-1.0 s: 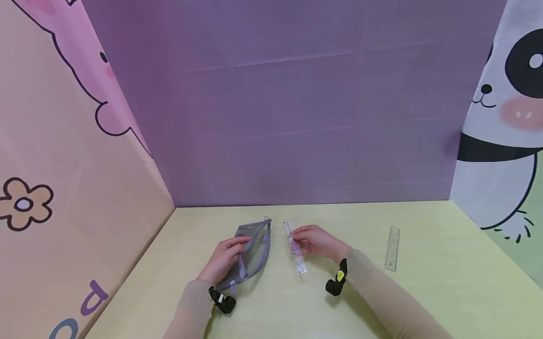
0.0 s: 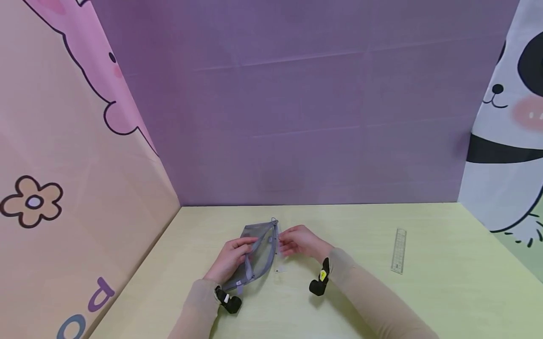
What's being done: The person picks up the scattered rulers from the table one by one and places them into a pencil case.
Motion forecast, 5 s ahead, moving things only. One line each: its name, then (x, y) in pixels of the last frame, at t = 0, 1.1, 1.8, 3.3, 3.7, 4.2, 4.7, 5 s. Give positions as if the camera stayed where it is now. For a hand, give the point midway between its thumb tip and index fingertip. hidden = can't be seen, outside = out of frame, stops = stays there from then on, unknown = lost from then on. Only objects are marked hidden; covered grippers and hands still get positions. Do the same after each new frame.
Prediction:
right hand: (270, 236) (257, 241) (265, 238) (395, 227) (388, 240) (386, 245) (388, 240) (389, 239)

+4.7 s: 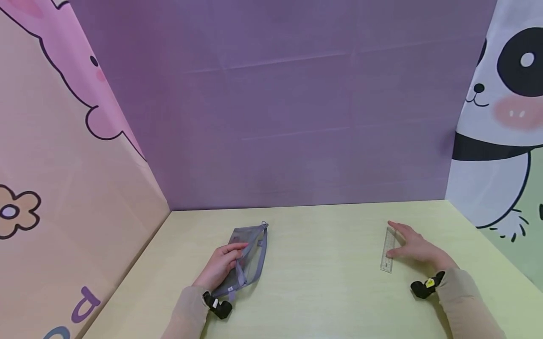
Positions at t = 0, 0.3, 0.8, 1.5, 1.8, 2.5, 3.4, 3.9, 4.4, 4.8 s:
right hand: (376, 236) (378, 235) (376, 236) (377, 229) (379, 227) (384, 228) (381, 231) (382, 232) (380, 232) (376, 232)

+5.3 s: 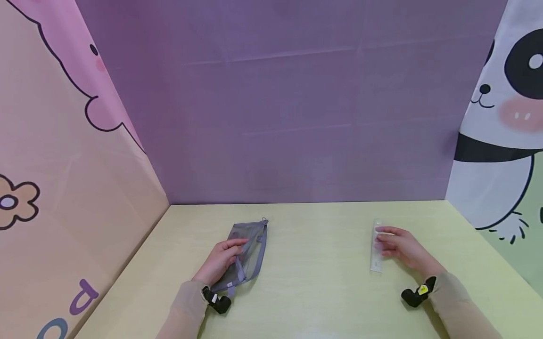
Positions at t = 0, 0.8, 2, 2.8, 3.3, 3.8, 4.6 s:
clear plastic ruler: (377, 246) (350, 247) (302, 247) (280, 253) (268, 252) hidden hidden
right hand: (366, 232) (338, 233) (291, 234) (270, 241) (259, 244) (253, 240) (248, 242)

